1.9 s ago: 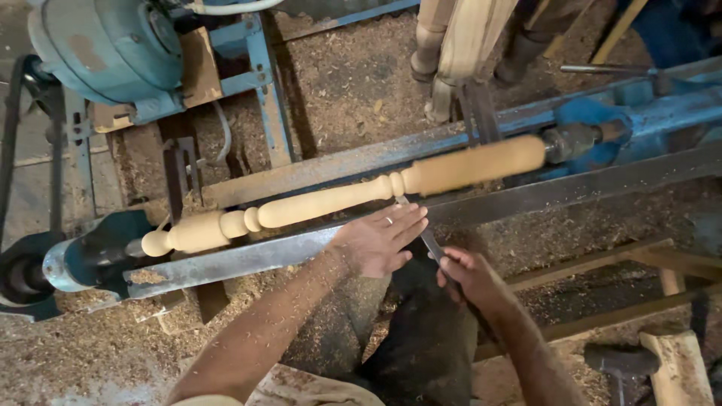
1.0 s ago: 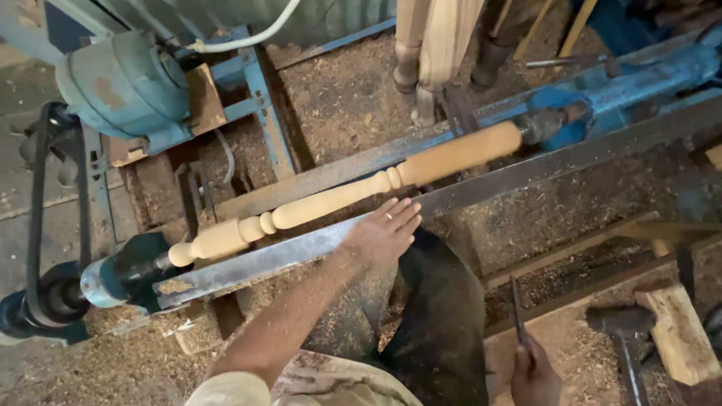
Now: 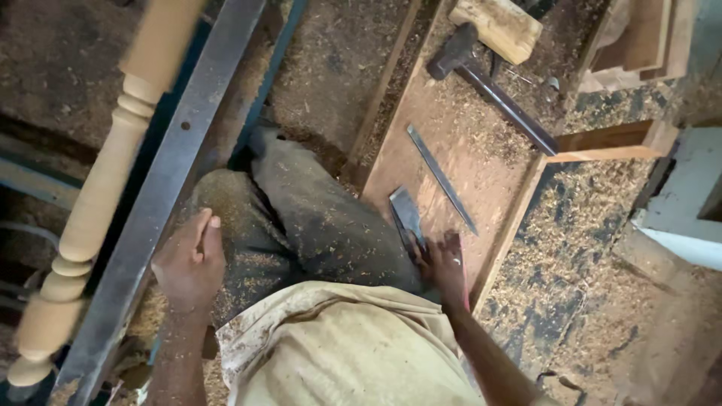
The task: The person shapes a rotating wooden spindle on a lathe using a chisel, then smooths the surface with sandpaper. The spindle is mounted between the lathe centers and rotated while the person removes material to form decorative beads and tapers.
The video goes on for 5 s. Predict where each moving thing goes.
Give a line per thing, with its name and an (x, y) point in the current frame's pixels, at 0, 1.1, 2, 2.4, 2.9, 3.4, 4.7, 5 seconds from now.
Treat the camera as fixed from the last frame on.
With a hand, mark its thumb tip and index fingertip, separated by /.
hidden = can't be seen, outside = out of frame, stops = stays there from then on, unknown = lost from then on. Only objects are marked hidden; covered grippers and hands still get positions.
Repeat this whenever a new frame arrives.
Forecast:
narrow round-nosed steel chisel: (426, 250) (264, 201) (244, 179) (244, 181) (243, 178) (243, 185) (245, 180) (242, 185)
left hand: (214, 218)/(207, 208) (217, 193)/(216, 151) (206, 172)/(195, 133) (204, 176)/(191, 137) (204, 177)/(186, 141) (204, 176)/(191, 141) stops
right hand: (422, 257)/(432, 238) (270, 189)/(264, 196) (279, 202)/(270, 178) (278, 204)/(270, 181) (277, 197)/(262, 176) (275, 210)/(266, 187) (277, 196)/(265, 175) (274, 207)/(265, 185)

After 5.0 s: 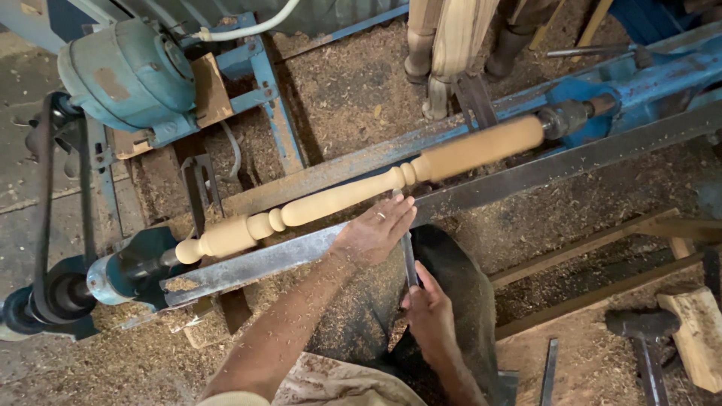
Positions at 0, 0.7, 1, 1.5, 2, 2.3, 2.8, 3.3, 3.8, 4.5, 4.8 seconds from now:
narrow round-nosed steel chisel: (408, 257) (411, 256) (410, 257) (409, 257) (413, 257) (406, 258) (411, 257) (411, 257) (407, 258) (417, 256) (423, 256)
right hand: (413, 290)/(416, 266) (418, 288)/(419, 263) (414, 290)/(416, 264) (412, 289)/(416, 264) (422, 285)/(422, 261) (409, 291)/(412, 266) (417, 287)/(418, 262) (417, 290)/(418, 264) (409, 290)/(414, 266) (428, 289)/(426, 261) (443, 282)/(435, 257)

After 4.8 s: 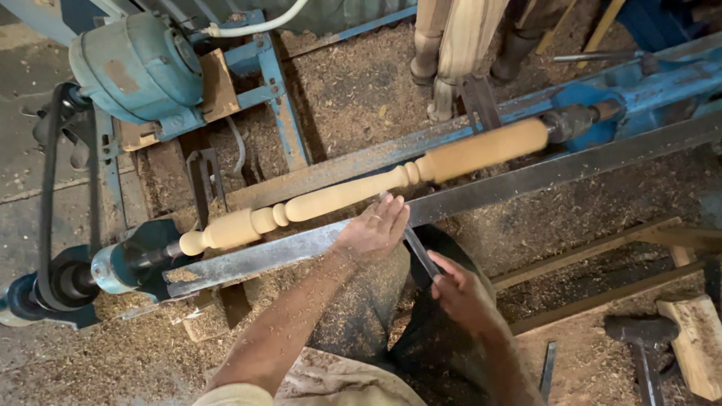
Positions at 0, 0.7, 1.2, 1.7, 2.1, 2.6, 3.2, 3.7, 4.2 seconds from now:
narrow round-nosed steel chisel: (422, 254) (409, 259) (418, 254) (410, 257) (414, 259) (416, 254) (406, 259) (401, 261) (403, 264)
left hand: (396, 231)/(403, 208) (395, 233)/(404, 207) (396, 234)/(400, 212) (393, 238)/(403, 212) (393, 235)/(399, 214) (387, 232)/(391, 213) (393, 236)/(403, 212) (377, 247)/(395, 222) (376, 250)/(384, 225)
right hand: (441, 280)/(434, 255) (411, 285)/(413, 262) (433, 279)/(427, 255) (413, 287)/(414, 263) (425, 286)/(421, 262) (436, 278)/(428, 254) (411, 289)/(413, 263) (406, 290)/(408, 266) (417, 289)/(413, 266)

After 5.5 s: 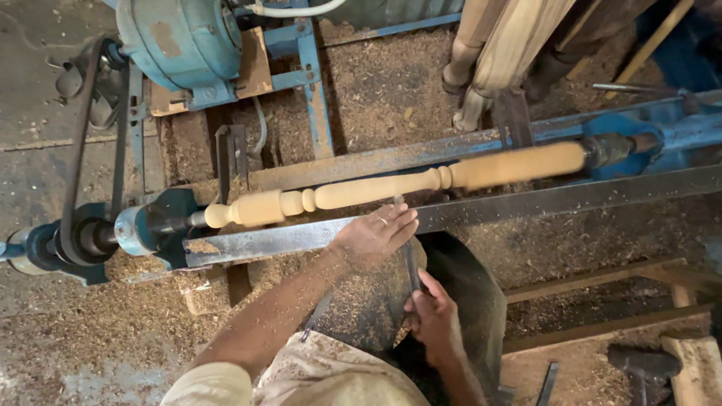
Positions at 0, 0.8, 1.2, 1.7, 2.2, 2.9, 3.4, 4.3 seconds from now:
narrow round-nosed steel chisel: (411, 264) (414, 261) (425, 259) (422, 257) (413, 258) (390, 266) (373, 274) (363, 267)
left hand: (394, 246)/(412, 221) (392, 244)/(413, 218) (396, 246)/(411, 220) (396, 238)/(421, 214) (395, 240)/(417, 215) (376, 246)/(391, 224) (371, 244)/(393, 223) (358, 242)/(368, 222)
right hand: (416, 294)/(417, 271) (415, 292)/(417, 268) (434, 286)/(429, 262) (417, 291)/(418, 268) (406, 290)/(413, 266) (411, 291)/(410, 269) (388, 297)/(393, 273) (400, 289)/(398, 266)

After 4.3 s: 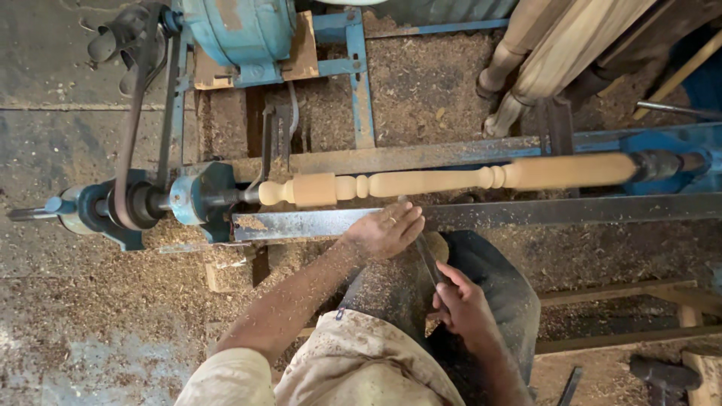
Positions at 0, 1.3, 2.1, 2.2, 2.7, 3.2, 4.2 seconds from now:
narrow round-nosed steel chisel: (430, 261) outside outside stops
wide blue-bladed chisel with wooden handle: outside outside (559, 373) (552, 347) (424, 261) (446, 256) (437, 253)
left hand: (405, 238)/(418, 219) (457, 167)/(435, 152) outside outside (351, 362)/(370, 354) (410, 248)/(429, 225) (403, 238)/(417, 217)
right hand: (440, 288)/(437, 266) outside (542, 399)/(582, 376) (526, 363)/(522, 363) (426, 282)/(422, 272) (453, 285)/(456, 262) (440, 286)/(445, 261)

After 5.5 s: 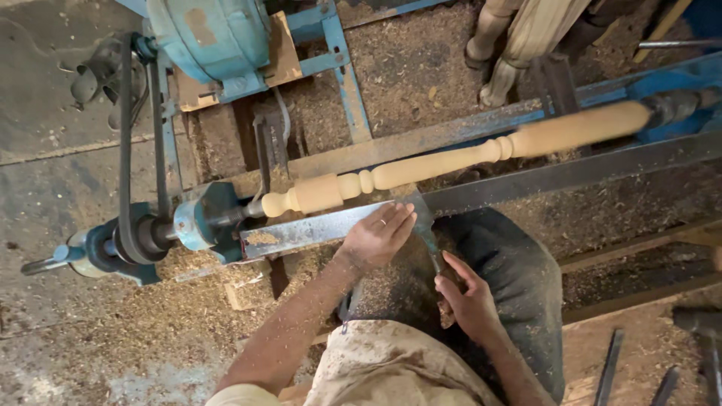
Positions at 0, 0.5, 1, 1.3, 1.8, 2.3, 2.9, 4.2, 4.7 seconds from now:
wide blue-bladed chisel with wooden handle: (435, 255) (423, 258) (410, 261) (401, 262) (376, 260) (421, 269) (417, 249) (417, 259) (565, 320)
left hand: (398, 237)/(411, 216) (388, 239)/(403, 217) (383, 236)/(395, 217) (378, 240)/(392, 217) (372, 239)/(386, 216) (372, 249)/(393, 232) (367, 258)/(382, 227) (371, 253)/(387, 225) (405, 267)/(412, 242)
right hand: (439, 281)/(443, 256) (423, 287)/(429, 261) (406, 291)/(417, 266) (393, 292)/(404, 267) (361, 290)/(377, 265) (416, 296)/(409, 277) (431, 266)/(430, 244) (421, 278)/(420, 255) (556, 350)/(555, 335)

